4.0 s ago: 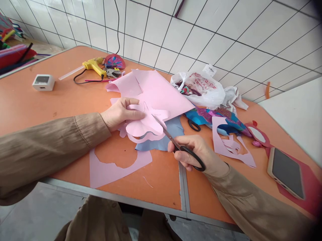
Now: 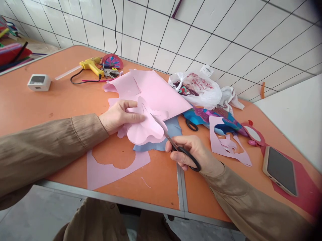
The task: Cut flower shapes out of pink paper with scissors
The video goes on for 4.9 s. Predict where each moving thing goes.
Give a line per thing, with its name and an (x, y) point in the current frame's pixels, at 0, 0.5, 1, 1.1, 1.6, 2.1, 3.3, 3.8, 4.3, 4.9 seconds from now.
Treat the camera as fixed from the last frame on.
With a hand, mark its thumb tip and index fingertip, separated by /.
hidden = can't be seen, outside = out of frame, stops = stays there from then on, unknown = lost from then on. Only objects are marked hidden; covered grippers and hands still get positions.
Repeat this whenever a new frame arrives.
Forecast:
black-handled scissors: (172, 143) (176, 144) (233, 95) (250, 81) (266, 25) (263, 32) (218, 57) outside (253, 41) (239, 47)
pink paper flower cutout: hidden (145, 122) (151, 99) (158, 93) (204, 74) (207, 79) (190, 66) (192, 74) (189, 83) (183, 84)
right hand: (165, 161)/(168, 153) (181, 163)/(171, 155) unknown

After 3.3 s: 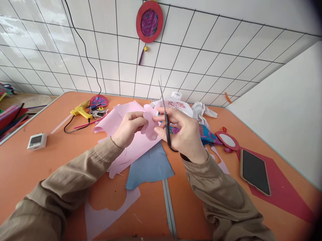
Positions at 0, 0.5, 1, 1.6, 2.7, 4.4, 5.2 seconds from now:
black-handled scissors: (166, 117) (202, 105) (183, 106) (177, 109) (176, 107) (167, 112) (167, 115)
pink paper flower cutout: (150, 123) (153, 128) (153, 134) (150, 135) (151, 131) (152, 118) (155, 117)
right hand: (154, 129)/(154, 113) (176, 118)/(180, 106) (166, 121)/(166, 109) (165, 121)/(163, 113) (163, 117)/(165, 109) (152, 119)/(158, 108) (152, 122)/(158, 114)

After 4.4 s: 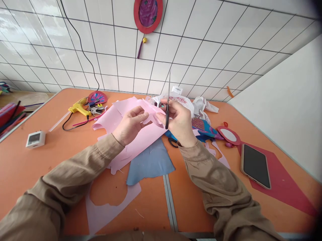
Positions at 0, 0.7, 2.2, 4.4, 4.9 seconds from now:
black-handled scissors: (168, 107) (167, 110) (183, 111) (171, 131) (168, 129)
pink paper flower cutout: (152, 114) (154, 112) (149, 118) (150, 127) (148, 125)
right hand: (152, 115)/(158, 103) (151, 117)/(158, 110) (173, 125)/(166, 111) (170, 142)/(161, 138) (172, 143)/(157, 136)

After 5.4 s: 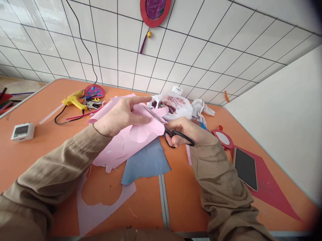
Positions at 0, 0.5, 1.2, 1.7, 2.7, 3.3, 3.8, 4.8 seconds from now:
black-handled scissors: (168, 129) (168, 129) (166, 131) (164, 133) (163, 133) (162, 133) (162, 131) (163, 129)
left hand: (152, 120)/(152, 100) (151, 118)/(150, 100) (148, 124)/(151, 100) (148, 127)/(152, 103) (147, 127)/(150, 104) (146, 126)/(149, 104) (146, 126)/(149, 103) (147, 120)/(148, 104)
right hand: (170, 143)/(158, 138) (171, 145)/(158, 139) (169, 146)/(163, 144) (169, 149)/(168, 146) (165, 150)/(164, 145) (162, 148)/(166, 144) (164, 147)/(164, 143) (160, 143)/(161, 140)

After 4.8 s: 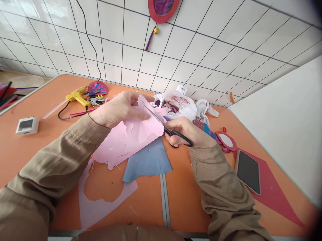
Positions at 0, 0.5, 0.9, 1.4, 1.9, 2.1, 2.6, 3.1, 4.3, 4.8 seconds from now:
left hand: (152, 118)/(153, 102) (152, 116)/(154, 99) (151, 115)/(154, 100) (152, 115)/(154, 100) (153, 115)/(153, 100) (153, 114)/(154, 99) (152, 114)/(154, 99) (151, 114)/(153, 98) (155, 111)/(154, 98) (156, 112)/(155, 98)
right hand: (164, 142)/(164, 139) (166, 142)/(164, 139) (167, 142)/(166, 139) (166, 140)/(166, 138) (166, 140)/(166, 138) (165, 140)/(164, 137) (166, 140)/(163, 137) (164, 138)/(163, 136) (171, 137)/(159, 135) (166, 136)/(166, 135)

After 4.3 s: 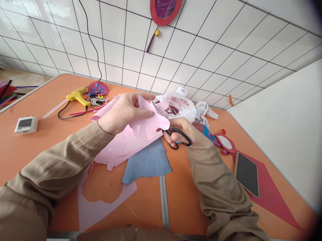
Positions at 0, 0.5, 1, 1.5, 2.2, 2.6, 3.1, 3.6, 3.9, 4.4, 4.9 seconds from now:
black-handled scissors: (170, 129) (170, 129) (170, 128) (169, 126) (174, 125) (174, 124) (173, 125) stops
pink paper flower cutout: (152, 119) (153, 120) (154, 121) (156, 120) (158, 118) (160, 118) (159, 118) (158, 119) (157, 119) (156, 119) (155, 121)
left hand: (156, 112)/(154, 99) (157, 113)/(155, 99) (158, 113)/(156, 103) (161, 111)/(155, 100) (151, 108)/(150, 91) (154, 109)/(153, 94) (155, 111)/(154, 96) (156, 111)/(154, 98) (155, 112)/(154, 100) (154, 111)/(154, 96) (155, 114)/(154, 93)
right hand: (172, 138)/(159, 136) (166, 137)/(167, 137) (167, 135)/(168, 136) (168, 133)/(168, 134) (168, 133)/(169, 134) (168, 130)/(167, 133) (165, 132)/(167, 135) (164, 133)/(166, 135) (163, 134)/(166, 135) (163, 133)/(168, 136) (165, 131)/(170, 137)

